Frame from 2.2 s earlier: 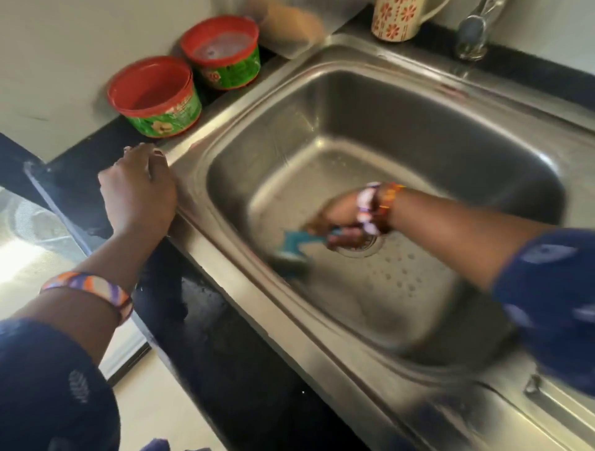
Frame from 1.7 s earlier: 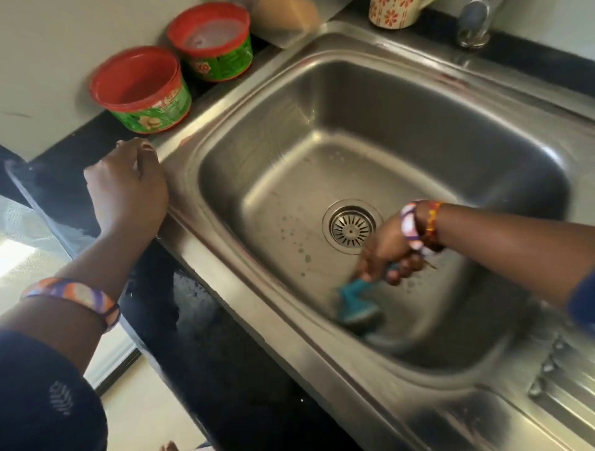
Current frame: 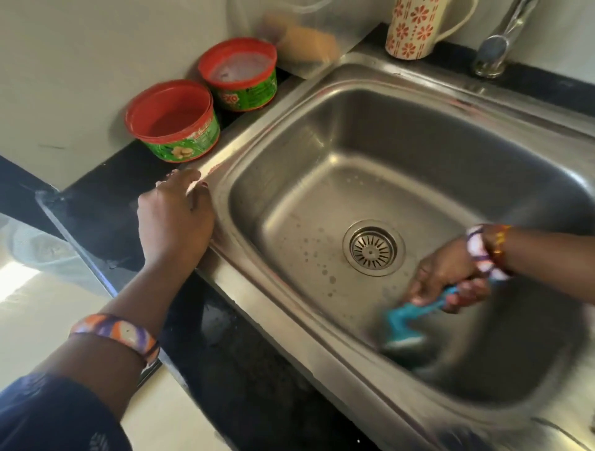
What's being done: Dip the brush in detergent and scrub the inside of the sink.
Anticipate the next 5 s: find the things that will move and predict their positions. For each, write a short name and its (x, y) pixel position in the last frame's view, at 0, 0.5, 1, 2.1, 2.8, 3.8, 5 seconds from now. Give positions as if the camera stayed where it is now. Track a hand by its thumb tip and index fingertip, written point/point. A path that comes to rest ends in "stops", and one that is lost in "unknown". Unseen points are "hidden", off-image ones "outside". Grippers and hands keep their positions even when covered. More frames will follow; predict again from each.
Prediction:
blue scrub brush: hidden hidden (303, 245) (283, 247) (302, 264) (339, 128) (322, 152)
left hand: (195, 181)/(198, 168) (194, 185)/(201, 171) (193, 183)/(201, 170) (196, 185)/(202, 170) (228, 199)/(208, 180) (191, 163)/(206, 156) (205, 162)/(221, 149)

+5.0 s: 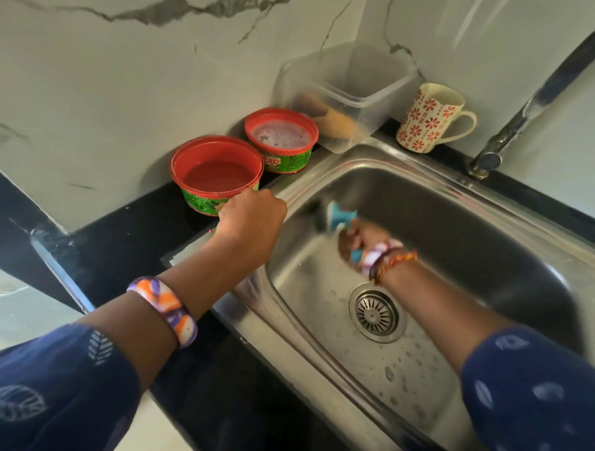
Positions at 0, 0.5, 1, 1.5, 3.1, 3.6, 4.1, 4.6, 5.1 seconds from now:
blue scrub brush: (342, 219) (347, 211) (354, 202) (357, 197) (310, 253) (298, 277) (311, 262) (323, 243) (333, 241)
left hand: (247, 220)/(260, 208) (243, 215)/(253, 209) (242, 215)/(251, 207) (247, 216)/(254, 208) (245, 214)/(251, 212) (242, 216)/(244, 214) stops
right hand: (344, 225)/(351, 227) (353, 213)/(351, 219) (354, 208)/(352, 212) (347, 211)/(351, 208) (321, 254)/(319, 253) (311, 280)/(303, 242) (317, 281)/(309, 282) (338, 253)/(329, 255) (339, 252)/(332, 259)

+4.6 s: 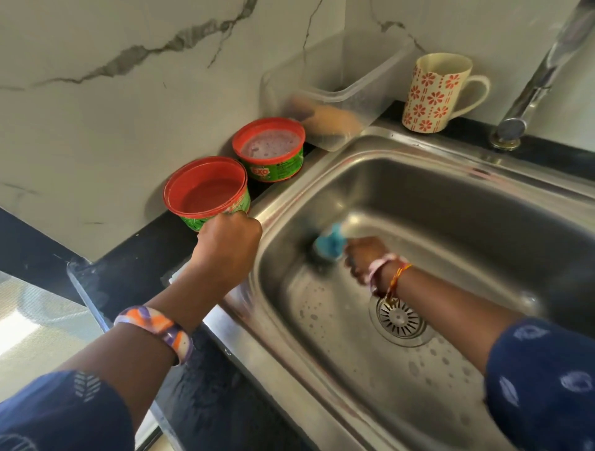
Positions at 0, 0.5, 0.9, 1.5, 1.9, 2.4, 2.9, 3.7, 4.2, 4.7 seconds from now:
blue scrub brush: (332, 244) (342, 241) (361, 204) (332, 237) (357, 204) (350, 213) (347, 217) (316, 260) (306, 316) (340, 233)
left hand: (232, 232)/(238, 225) (230, 234)/(238, 228) (233, 234)/(241, 231) (235, 232)/(242, 226) (232, 233)/(240, 227) (236, 231)/(241, 227) (233, 233)/(240, 230) (232, 235)/(233, 230) (230, 235)/(234, 230) (243, 209)/(243, 206)
right hand: (348, 253)/(341, 256) (349, 252)/(343, 260) (363, 214)/(364, 218) (336, 251)/(336, 257) (353, 225)/(351, 230) (355, 224)/(353, 229) (349, 234)/(349, 242) (337, 249)/(335, 244) (315, 318)/(320, 323) (362, 240)/(340, 206)

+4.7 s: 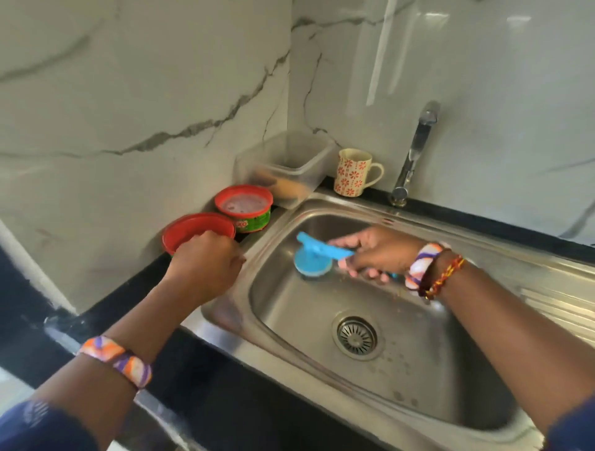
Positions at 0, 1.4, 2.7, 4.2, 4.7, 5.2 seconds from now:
blue scrub brush: (319, 254) (247, 172) (469, 232) (389, 210) (333, 192) (406, 211)
left hand: (241, 246)/(236, 245) (235, 210)/(231, 205) (295, 226)/(293, 221) (294, 219)/(299, 218) (296, 214)/(298, 214) (291, 214)/(293, 213)
right hand: (334, 255)/(317, 236) (264, 180)/(255, 178) (468, 244)/(477, 241) (408, 223)/(413, 216) (333, 203)/(342, 190) (419, 216)/(420, 209)

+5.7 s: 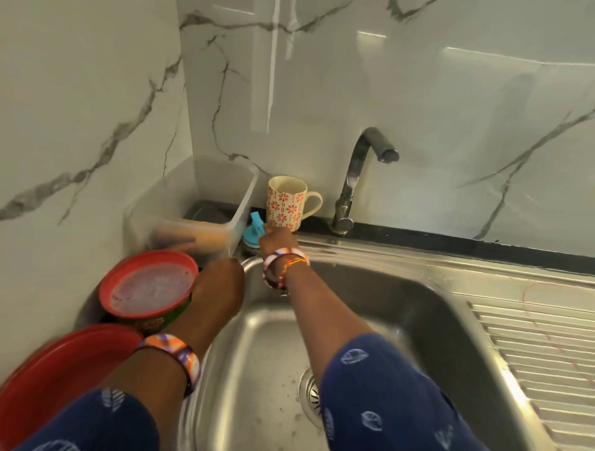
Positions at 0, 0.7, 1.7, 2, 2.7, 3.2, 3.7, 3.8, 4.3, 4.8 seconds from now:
blue scrub brush: (256, 232) (375, 251) (282, 240) (286, 241) (267, 243) (428, 261) (262, 240) (258, 237) (421, 264) (149, 275)
left hand: (230, 272)/(233, 264) (231, 272)/(233, 260) (235, 270)/(235, 255) (232, 270)/(233, 252) (235, 269)/(234, 262) (231, 274)/(234, 253) (233, 271)/(235, 251) (232, 273)/(237, 251) (242, 292)/(235, 266) (140, 333)/(137, 330)
right hand: (266, 235)/(264, 229) (376, 258)/(374, 253) (290, 252)/(272, 231) (302, 259)/(282, 239) (270, 255)/(273, 242) (437, 271)/(436, 261) (268, 249)/(271, 240) (266, 246)/(267, 236) (428, 271)/(419, 272) (183, 280)/(163, 265)

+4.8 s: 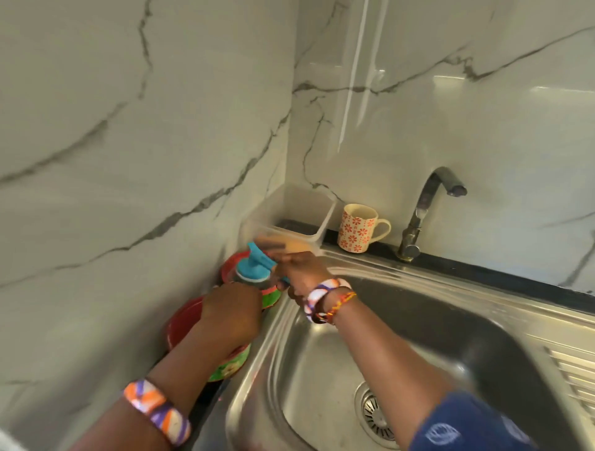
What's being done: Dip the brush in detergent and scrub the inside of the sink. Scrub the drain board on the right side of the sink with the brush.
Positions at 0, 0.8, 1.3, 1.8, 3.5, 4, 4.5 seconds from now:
blue scrub brush: (258, 265) (248, 262) (453, 272) outside hidden outside (524, 320)
left hand: (248, 305)/(243, 305) (248, 302)/(244, 301) (405, 341)/(387, 323) (563, 407)/(530, 362) (574, 421)/(554, 391) (576, 432)/(561, 394) (575, 401)/(562, 377)
right hand: (280, 272)/(266, 260) (266, 275)/(256, 264) (490, 284)/(480, 278) outside unknown

